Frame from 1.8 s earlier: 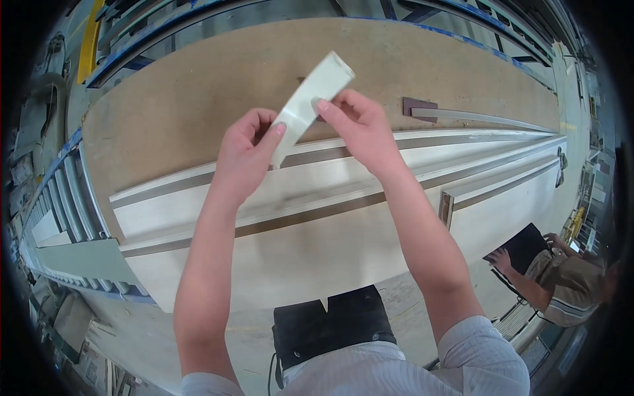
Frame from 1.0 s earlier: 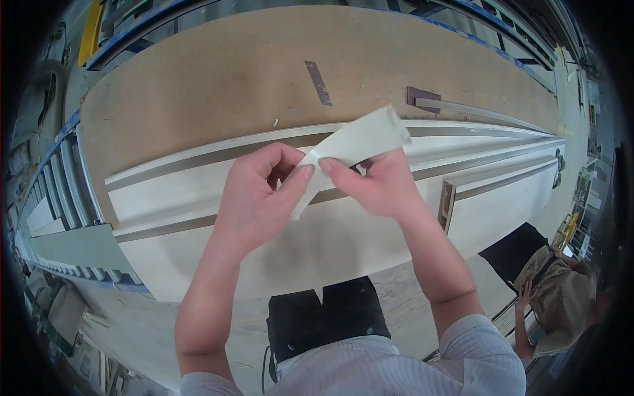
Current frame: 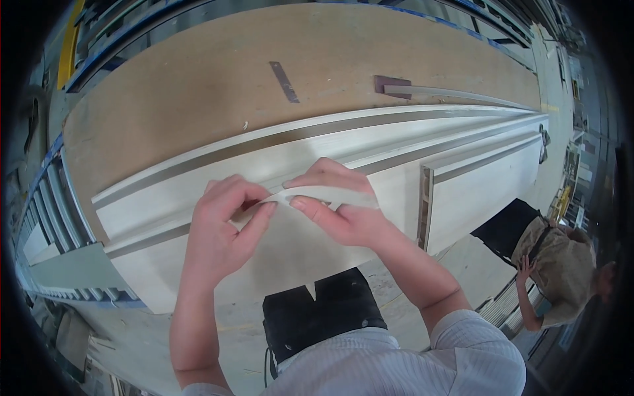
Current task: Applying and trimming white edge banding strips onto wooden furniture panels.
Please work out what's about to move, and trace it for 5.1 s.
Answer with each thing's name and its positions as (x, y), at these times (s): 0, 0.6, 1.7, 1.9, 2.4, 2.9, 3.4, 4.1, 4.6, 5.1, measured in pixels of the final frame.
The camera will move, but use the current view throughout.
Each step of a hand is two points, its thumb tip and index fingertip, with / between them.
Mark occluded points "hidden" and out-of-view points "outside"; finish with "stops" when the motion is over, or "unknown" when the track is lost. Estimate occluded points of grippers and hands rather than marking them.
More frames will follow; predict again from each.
white edge banding strip: (315, 194) (307, 211) (354, 279) (387, 315) (264, 247) (203, 265) (230, 284) (265, 298) (260, 289) (269, 278)
metal knife blade: (284, 82) (284, 82) (284, 82) (284, 82) (293, 82) (238, 127) (248, 241) (299, 204) (291, 243) (303, 240)
left hand: (269, 209)/(261, 202) (269, 204)/(274, 191) (347, 266)/(337, 259) (391, 296)/(387, 293) (256, 212)/(254, 206) (188, 236)/(191, 223) (240, 261)/(235, 241) (285, 283)/(284, 263) (277, 265)/(274, 243) (283, 251)/(277, 230)
right hand: (298, 204)/(293, 191) (327, 235)/(321, 218) (384, 261)/(381, 251) (413, 291)/(405, 287) (296, 97)/(311, 90) (242, 142)/(249, 136) (276, 234)/(270, 240) (324, 210)/(331, 218) (315, 234)/(319, 245) (326, 236)/(330, 241)

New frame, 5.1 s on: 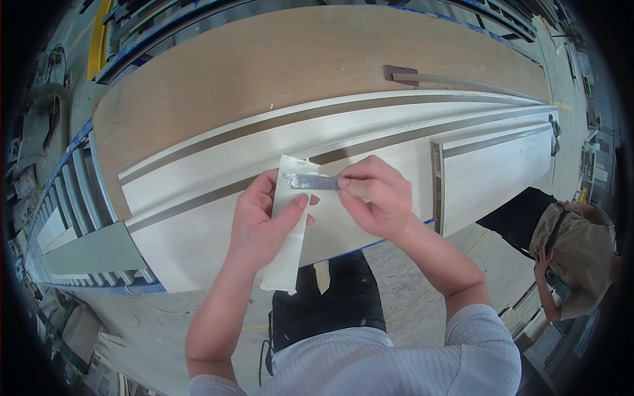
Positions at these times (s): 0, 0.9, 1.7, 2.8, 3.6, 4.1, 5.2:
white edge banding strip: (290, 224) (296, 226) (318, 208) (308, 207) (281, 199) (302, 240) (531, 241)
metal knife blade: (323, 182) (356, 152) (319, 192) (330, 189) (329, 230) (314, 75) (314, 75)
left hand: (304, 195)/(300, 179) (312, 207)/(314, 194) (288, 207)/(314, 180) (285, 209)/(307, 175) (250, 206)/(276, 167) (290, 205)/(295, 192) (528, 226)/(525, 230)
right hand: (344, 184)/(348, 182) (368, 169)/(373, 168) (343, 219)/(348, 211) (348, 208)/(355, 203) (356, 227)/(355, 228) (360, 151)/(358, 124) (528, 233)/(525, 230)

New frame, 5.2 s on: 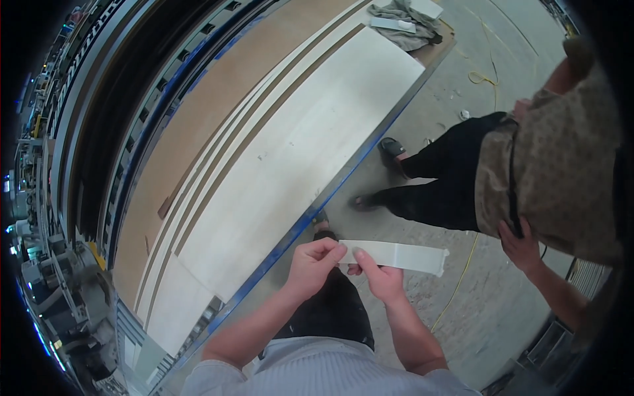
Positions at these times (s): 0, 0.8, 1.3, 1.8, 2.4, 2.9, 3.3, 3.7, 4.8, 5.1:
white edge banding strip: (392, 255) (424, 84) (437, 36) (433, 34) (436, 35) (441, 18) (443, 37) (451, 46) (441, 57) (437, 50)
grey strip with white putty blob: (392, 25) (392, 25) (395, 24) (398, 22) (405, 21) (403, 23) (399, 28) (401, 28) (409, 36) (404, 32)
left hand: (340, 247)/(342, 254) (318, 125)/(321, 127) (389, 32)/(389, 18) (391, 29)/(391, 19) (398, 28)/(401, 18) (391, 26)/(391, 26) (394, 36)/(390, 29) (394, 36)/(391, 27) (404, 45)/(399, 36) (401, 39)/(395, 35)
right hand: (358, 254)/(352, 250) (397, 82)/(395, 85) (416, 30)/(417, 32) (413, 27)/(414, 28) (414, 27)/(415, 27) (433, 19)/(424, 22) (424, 34)/(424, 36) (434, 40)/(436, 41) (422, 45)/(417, 46) (425, 42)/(419, 43)

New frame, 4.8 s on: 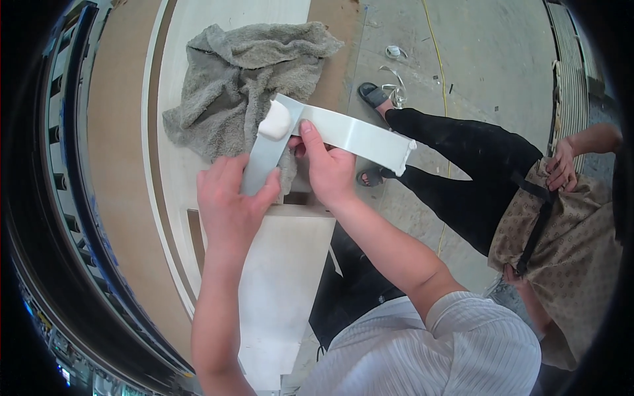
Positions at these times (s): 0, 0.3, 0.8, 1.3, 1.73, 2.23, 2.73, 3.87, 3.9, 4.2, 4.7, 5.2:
white edge banding strip: (355, 136) (343, 121) (368, 115) (341, 116) (346, 114) (228, 248) (211, 284) (187, 304) (191, 304) (217, 319) (248, 318) (256, 321)
grey strip with white putty blob: (270, 146) (256, 142) (254, 133) (247, 143) (230, 139) (221, 157) stops
left hand: (272, 176)/(252, 162) (261, 173)/(244, 162) (253, 171)/(245, 161) (250, 176)/(227, 160) (240, 165)/(217, 157) (235, 296)/(221, 297) (256, 314)/(237, 313) (248, 306)/(234, 305) stops
right hand: (304, 126)/(295, 126) (309, 116)/(297, 119) (320, 106)/(308, 104) (311, 114)/(293, 118) (317, 112)/(300, 114) (224, 260)/(215, 242) (218, 287)/(215, 275) (204, 297)/(202, 297) (205, 297)/(202, 297) (211, 298)/(204, 307) (232, 297)/(214, 304) (244, 304)/(225, 306)

